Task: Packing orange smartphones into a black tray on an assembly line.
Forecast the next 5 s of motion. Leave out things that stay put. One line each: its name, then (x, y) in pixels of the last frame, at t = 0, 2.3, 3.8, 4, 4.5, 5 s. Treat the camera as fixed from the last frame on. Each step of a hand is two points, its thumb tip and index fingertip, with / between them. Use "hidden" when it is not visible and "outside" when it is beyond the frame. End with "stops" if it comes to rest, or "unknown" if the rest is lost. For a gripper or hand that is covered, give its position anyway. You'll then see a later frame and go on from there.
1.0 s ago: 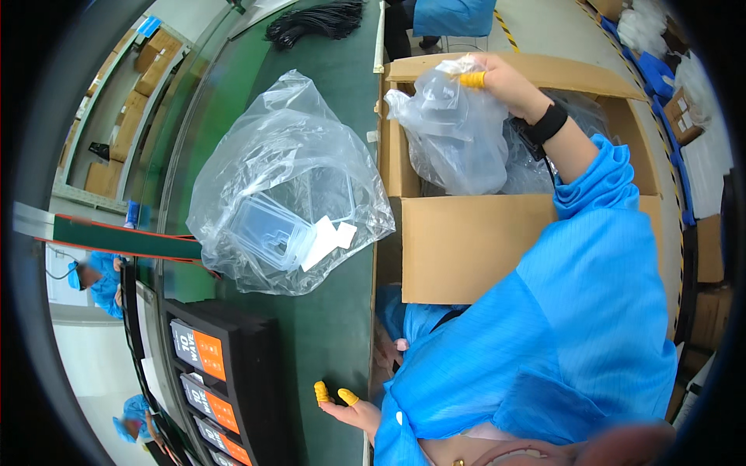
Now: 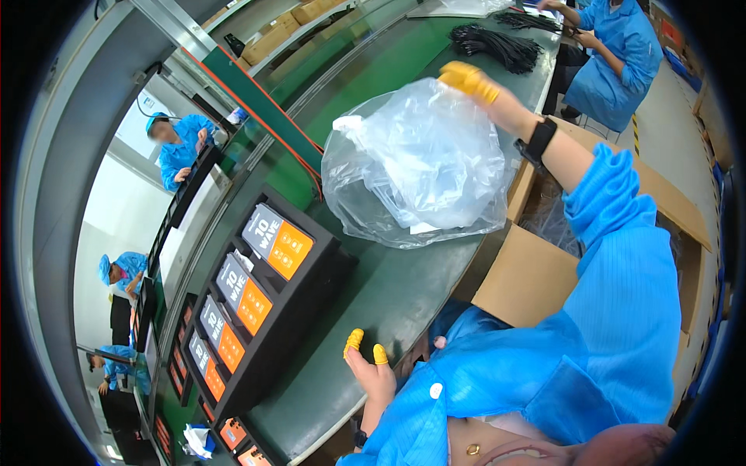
clear plastic bag of phone cases: (431, 146) (454, 115) stops
black foam tray: hidden (175, 337) (195, 292) (182, 292) (157, 298) (224, 309)
orange smartphone: hidden (165, 368) (171, 331) (162, 339) (134, 367) (191, 377)
orange smartphone: hidden (170, 349) (184, 302) (176, 305) (148, 316) (212, 333)
orange smartphone: hidden (176, 325) (199, 276) (191, 275) (166, 274) (239, 283)
orange smartphone: hidden (184, 305) (211, 253) (206, 251) (185, 242) (260, 238)
left hand: (381, 344)/(357, 335) (190, 403)/(169, 402) (163, 354)/(166, 351) (150, 356)/(151, 350) (148, 413)/(142, 401) (202, 415)/(203, 404)

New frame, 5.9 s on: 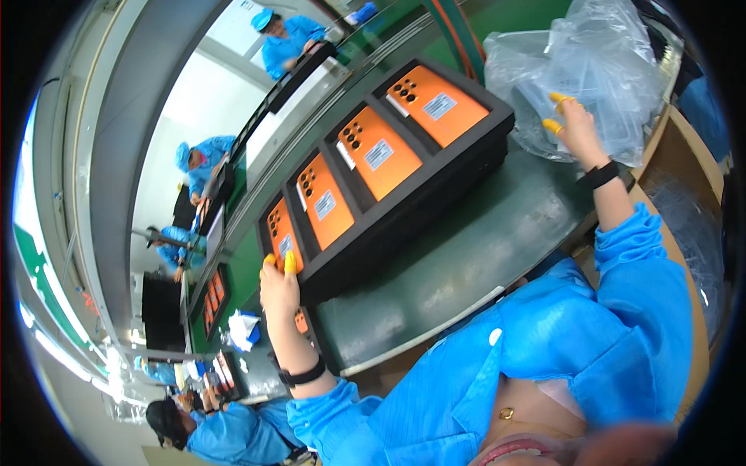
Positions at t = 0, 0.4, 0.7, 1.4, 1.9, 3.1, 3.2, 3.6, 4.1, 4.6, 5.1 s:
orange smartphone: (283, 235) (263, 247) (298, 280) (496, 253) (475, 258) (386, 275) (382, 277) (388, 278) (399, 270) (272, 246) (286, 244)
clear phone case: hidden hidden (496, 232) (486, 238) (472, 262) (386, 275) (382, 277) (388, 278) (399, 270) (272, 246) (286, 244)
left hand: (289, 260)/(271, 261) (251, 262)/(258, 257) (300, 327)/(298, 298) (496, 293)/(454, 259) (468, 302)/(424, 265) (444, 316)/(435, 297) (442, 320)/(434, 297) (437, 303)/(428, 295) (446, 300)/(442, 293) (263, 273)/(276, 280) (324, 226)/(292, 221)
right hand: (550, 122)/(551, 101) (537, 147)/(528, 129) (456, 278)/(445, 260) (505, 266)/(491, 267) (491, 284)/(451, 242) (422, 293)/(420, 269) (416, 295)/(414, 272) (418, 293)/(417, 270) (437, 292)/(432, 261) (541, 121)/(543, 108) (573, 59)/(564, 62)

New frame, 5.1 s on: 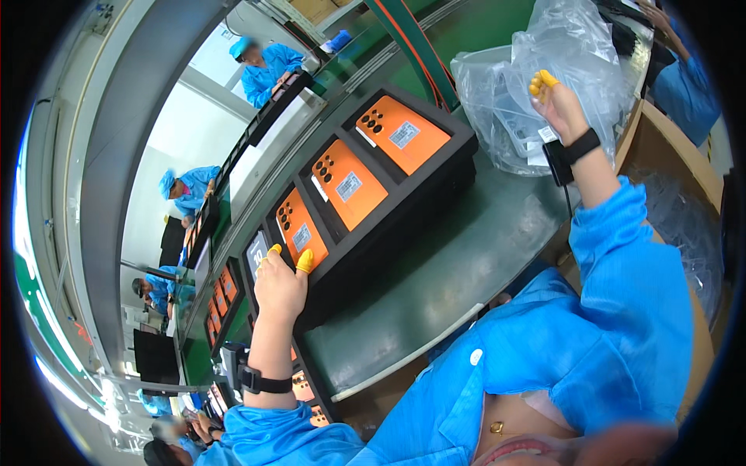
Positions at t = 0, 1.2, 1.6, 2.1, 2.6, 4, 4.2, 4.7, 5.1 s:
orange smartphone: (301, 231) (344, 272) (441, 271) (484, 270) (458, 278) (328, 260) (269, 236) (299, 233) (300, 237)
clear phone case: hidden (459, 268) (455, 285) (474, 269) (459, 280) (328, 259) (269, 235) (299, 233) (300, 237)
clear phone case: hidden hidden hidden hidden hidden hidden hidden (527, 109) (505, 234)
left hand: (304, 256)/(274, 253) (355, 311)/(348, 285) (451, 303)/(427, 266) (463, 303)/(435, 259) (467, 329)/(402, 278) (372, 297)/(370, 286) (293, 273)/(305, 269) (282, 256)/(267, 259) (360, 189)/(329, 189)
right hand: (540, 70)/(532, 74) (458, 250)/(448, 225) (467, 277)/(462, 262) (504, 292)/(481, 237) (478, 292)/(459, 235) (443, 246)/(437, 206) (514, 152)/(514, 128) (530, 68)/(527, 67) (463, 271)/(469, 256)

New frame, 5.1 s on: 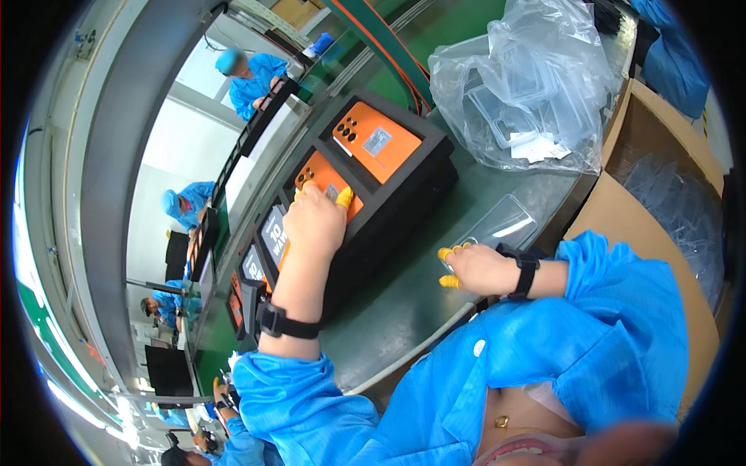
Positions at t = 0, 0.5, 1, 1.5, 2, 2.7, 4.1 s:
orange smartphone: (328, 188) (323, 189) (413, 258) (455, 271) (437, 278) (415, 276) (327, 202)
clear phone case: (490, 232) (463, 269) (446, 293) (450, 278) (435, 279) (414, 276) (327, 202)
left hand: (340, 201)/(310, 203) (307, 190)/(312, 189) (427, 291)/(403, 273) (450, 304)/(403, 271) (448, 314)/(410, 284) (460, 315)/(442, 284) (353, 158)/(332, 160)
right hand: (449, 272)/(455, 256) (477, 249)/(470, 229) (433, 261)/(428, 243) (481, 286)/(447, 242) (460, 293)/(439, 238) (433, 287)/(431, 263) (516, 112)/(517, 101)

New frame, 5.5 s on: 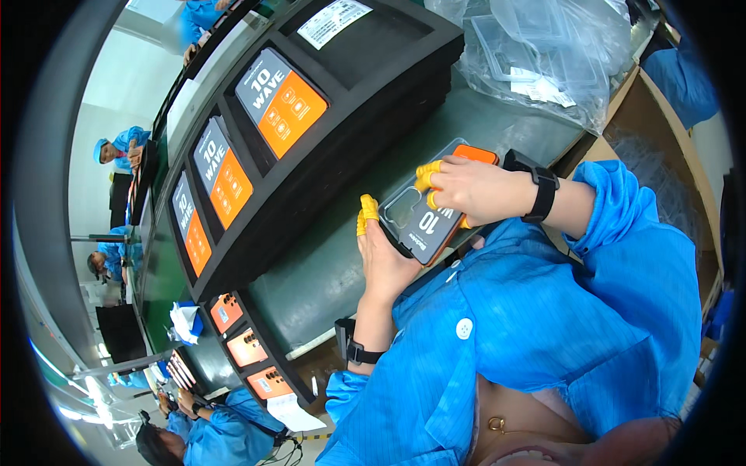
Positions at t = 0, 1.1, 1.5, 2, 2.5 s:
orange smartphone: (449, 206) (402, 197) (405, 217) (367, 207) (345, 21)
clear phone case: (422, 192) (402, 195) (405, 214) (370, 199) (349, 20)
left hand: (429, 244)/(377, 206) (390, 231)/(365, 216) (397, 248)/(378, 222) (415, 208)/(402, 197) (261, 304)/(261, 294)
right hand: (452, 217)/(429, 198) (420, 224)/(404, 143) (422, 224)/(433, 188) (395, 237)/(384, 171) (338, 21)/outside

